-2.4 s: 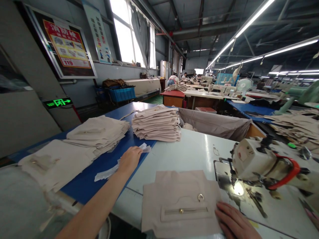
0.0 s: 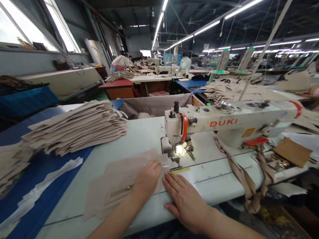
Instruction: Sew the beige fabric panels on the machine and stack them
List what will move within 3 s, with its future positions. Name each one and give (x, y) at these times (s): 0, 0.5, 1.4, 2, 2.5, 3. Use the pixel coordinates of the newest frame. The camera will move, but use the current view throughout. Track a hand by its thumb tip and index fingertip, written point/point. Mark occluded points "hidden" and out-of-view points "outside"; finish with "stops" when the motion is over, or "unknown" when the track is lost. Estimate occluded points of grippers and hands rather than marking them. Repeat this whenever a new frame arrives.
beige fabric panel with zipper: (125, 184) (127, 183) (126, 181) (137, 172) (140, 166) (141, 164)
small white label: (156, 165) (152, 164) (155, 163) (161, 157) (163, 151) (162, 151)
left hand: (157, 169)/(162, 170) (161, 168)/(166, 170) (161, 170)/(167, 167) (171, 165)/(175, 158) (172, 158)/(177, 153) (172, 158)/(176, 154)
right hand: (166, 206)/(162, 180) (166, 205)/(162, 181) (170, 171)/(168, 168) (177, 161)/(178, 162) (178, 154)/(178, 158) (177, 156)/(178, 158)

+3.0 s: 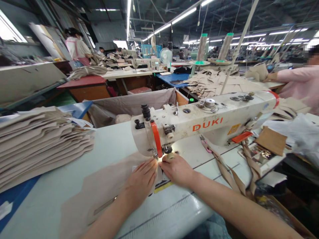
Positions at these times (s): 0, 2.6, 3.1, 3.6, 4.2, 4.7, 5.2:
beige fabric panel with zipper: hidden hidden hidden hidden outside (106, 227) (109, 226)

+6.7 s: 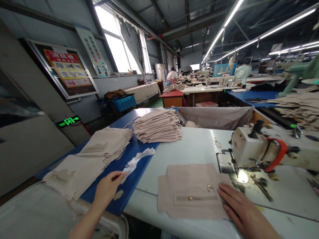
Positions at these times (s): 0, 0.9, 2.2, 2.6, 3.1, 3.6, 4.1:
beige fabric panel with zipper: (192, 191) (185, 184) (187, 178) (187, 178) (187, 178) (188, 180) (194, 173)
small white label: (124, 173) hidden (215, 173) (215, 173) (215, 175) (215, 174) (219, 168)
left hand: (125, 172)/(124, 177) (220, 182)/(222, 186) (226, 182)/(231, 187) (226, 183)/(231, 186) (226, 184)/(231, 186) (228, 190)/(233, 183) (233, 182)/(236, 176)
right hand: (223, 206)/(216, 192) (236, 238)/(227, 199) (236, 229)/(227, 199) (238, 229)/(228, 200) (238, 193)/(233, 187) (238, 190)/(236, 189) (241, 178)/(240, 181)

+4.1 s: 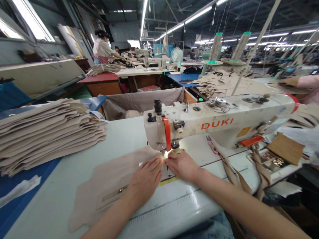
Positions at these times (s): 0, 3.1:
beige fabric panel with zipper: (118, 185) outside
left hand: (160, 171)/(164, 162) outside
right hand: (166, 164)/(167, 165) (176, 173)/(169, 169)

